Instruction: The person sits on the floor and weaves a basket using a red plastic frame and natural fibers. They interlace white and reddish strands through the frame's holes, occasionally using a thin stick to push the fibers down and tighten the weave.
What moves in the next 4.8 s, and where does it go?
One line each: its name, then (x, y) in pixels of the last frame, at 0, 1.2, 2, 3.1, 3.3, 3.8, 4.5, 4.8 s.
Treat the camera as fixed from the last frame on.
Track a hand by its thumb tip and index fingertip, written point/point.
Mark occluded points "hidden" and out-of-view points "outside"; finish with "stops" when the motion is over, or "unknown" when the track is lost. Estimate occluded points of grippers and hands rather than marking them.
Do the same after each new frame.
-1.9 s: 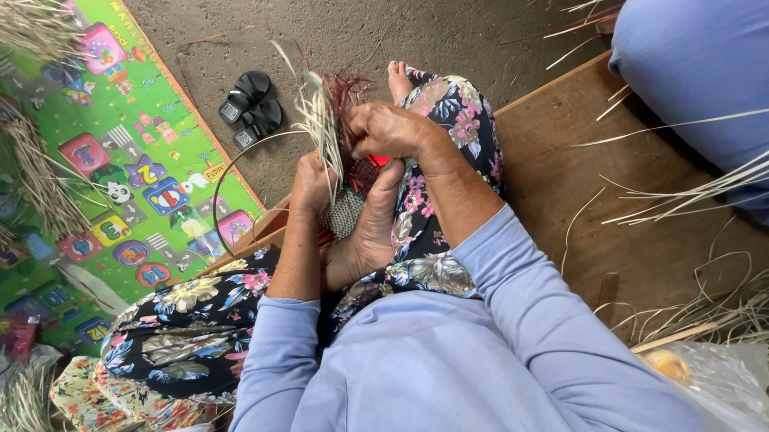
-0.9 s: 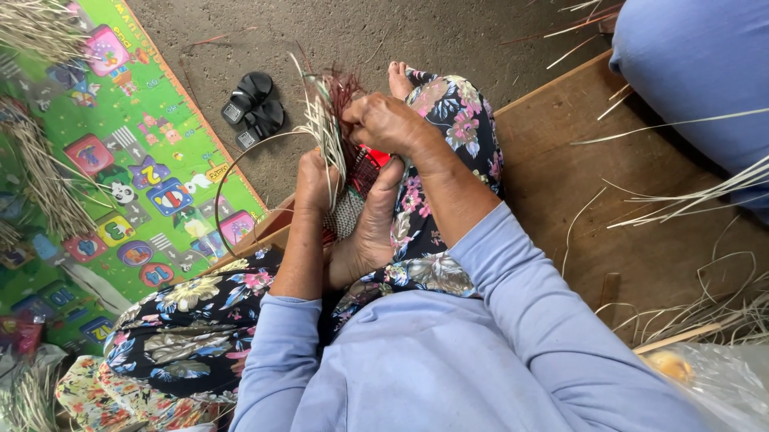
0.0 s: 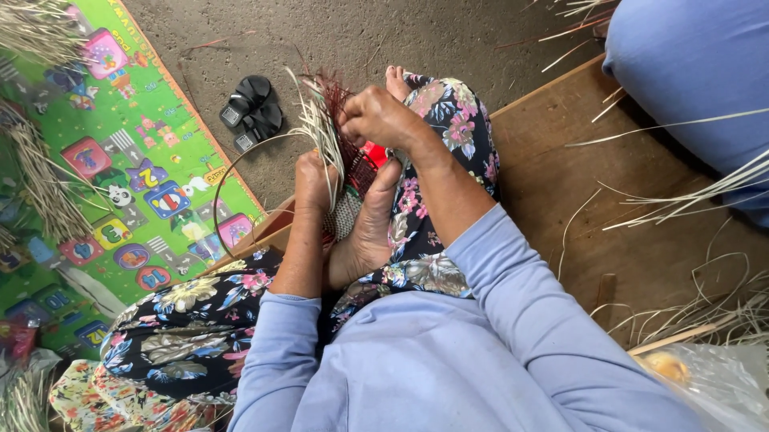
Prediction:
weaving of white and reddish fibers on red plastic frame: (351, 182) (340, 199) (335, 213) (320, 232) (321, 228) (325, 226) (312, 222) (325, 210)
left hand: (340, 157)/(335, 168) (331, 142)/(321, 138) (302, 143)/(297, 133) (292, 133)/(254, 82) (246, 121)/(218, 101) (203, 79)/(142, 62) (117, 86)/(102, 94) (98, 103)/(93, 127)
right hand: (343, 131)/(338, 131) (340, 194)/(340, 150) (363, 232)/(338, 208) (353, 223)/(311, 145) (402, 251)/(371, 218) (460, 273)/(421, 184) (529, 263)/(488, 199) (564, 251)/(532, 165)

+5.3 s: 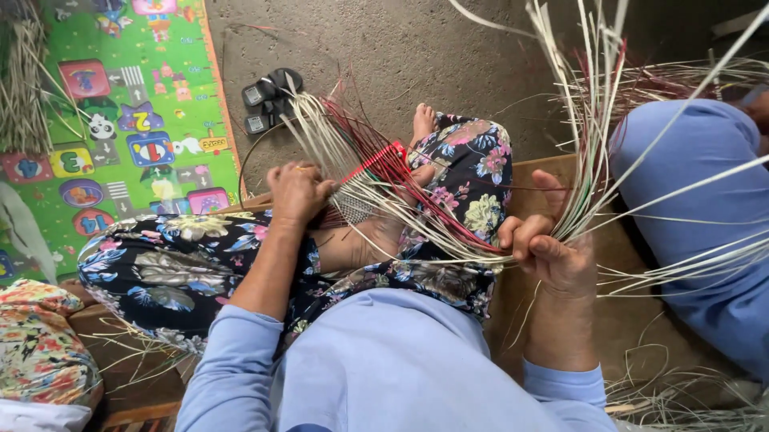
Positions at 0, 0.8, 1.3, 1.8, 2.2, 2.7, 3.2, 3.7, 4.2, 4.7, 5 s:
weaving of white and reddish fibers on red plastic frame: (367, 180) (396, 187) (372, 185) (392, 185) (378, 182) (386, 178) (390, 177) (388, 175) (384, 176) (375, 180) (370, 181)
left hand: (336, 184)/(323, 184) (405, 144)/(407, 140) (191, 1)/(180, 3) (397, 150)/(407, 129) (361, 136)/(372, 122) (388, 154)/(381, 145) (391, 152)/(383, 145) (386, 154)/(385, 149) (388, 152)/(385, 151) (384, 147)/(387, 147) (372, 129)/(363, 126)
right hand: (535, 244)/(542, 173) (533, 282)/(543, 202) (541, 316)/(548, 324) (522, 183)/(521, 175) (398, 160)/(385, 151) (398, 135)/(396, 131) (408, 117)/(404, 118) (408, 117)/(405, 123) (414, 152)/(395, 161) (391, 143)/(392, 152) (387, 149)/(386, 146)

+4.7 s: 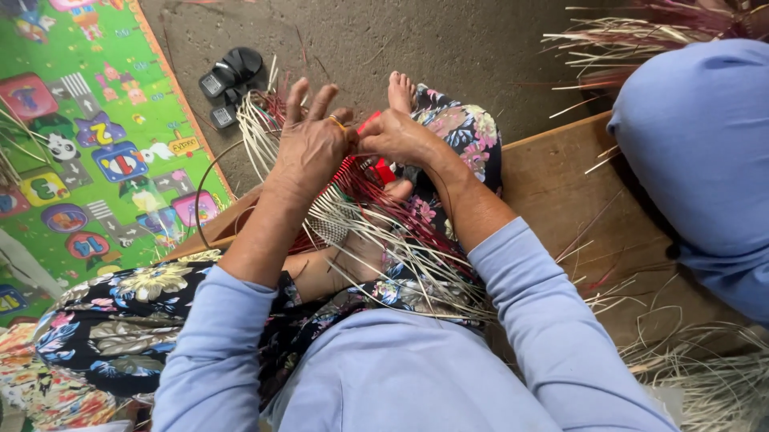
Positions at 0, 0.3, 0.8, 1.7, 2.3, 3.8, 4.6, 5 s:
weaving of white and reddish fibers on red plastic frame: (345, 192) (341, 190) (343, 192) (336, 198) (314, 206) (323, 185) (333, 190) (333, 192)
thin dark reddish strand: (357, 150) (348, 151) (351, 145) (355, 134) (452, 57) (313, 146) (326, 156) (337, 139)
left hand: (348, 152)/(353, 150) (331, 133)/(321, 131) (337, 138)/(330, 139) (366, 184)/(364, 177) (445, 314)/(444, 269) (267, 115)/(286, 131) (342, 156)/(331, 141) (346, 156)/(335, 154)
right hand: (354, 149)/(358, 157) (354, 150)/(352, 146) (350, 149)/(341, 134) (356, 110)/(364, 91) outside (335, 131)/(347, 141) (322, 144)/(324, 145) (343, 146)/(342, 140)

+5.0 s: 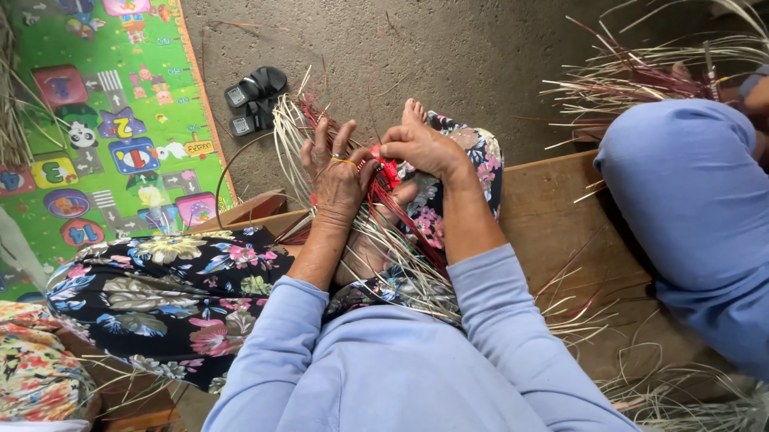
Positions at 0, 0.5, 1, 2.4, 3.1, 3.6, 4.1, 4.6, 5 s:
weaving of white and reddish fibers on red plastic frame: (363, 190) (364, 190) (362, 188) (364, 188) (363, 188) (367, 192) (366, 195) (350, 209) (331, 185)
thin dark reddish strand: (375, 142) (353, 142) (384, 132) hidden (385, 132) (371, 141) (359, 149) (339, 163) (324, 174)
left hand: (378, 160)/(368, 157) (364, 154)/(360, 155) (372, 160)/(358, 150) (379, 164)/(363, 153) (372, 158)/(357, 152) (366, 158)/(359, 153) (362, 151)/(345, 152) (351, 147)/(355, 168) (295, 199)/(292, 195)
right hand: (381, 147)/(378, 144) (357, 144)/(395, 116) (416, 85)/(416, 92) (359, 146)/(352, 148) (426, 78)/(421, 85) (340, 123)/(330, 135) (380, 128)/(380, 139) (291, 225)/(284, 224) (357, 135)/(356, 134)

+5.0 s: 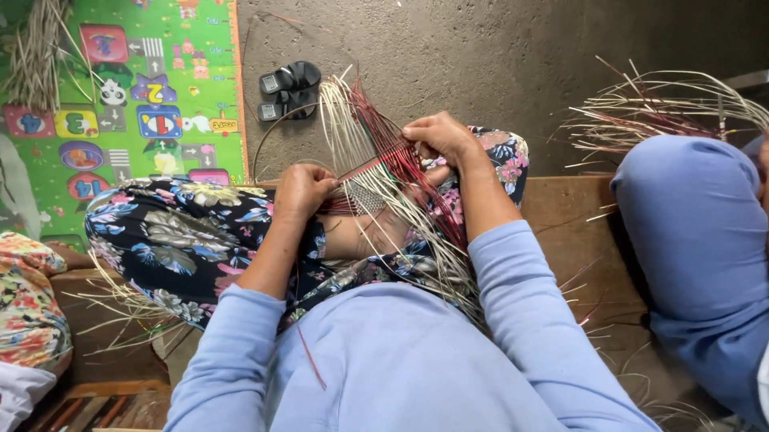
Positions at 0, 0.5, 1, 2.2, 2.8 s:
left hand: (337, 183)/(334, 179) (336, 184)/(338, 181) (303, 169)/(314, 167) (339, 261)/(340, 252) (88, 218)/(92, 214)
right hand: (407, 133)/(404, 132) (403, 135)/(402, 134) (399, 141)/(400, 142) (402, 143)/(400, 142) (408, 150)/(406, 148)

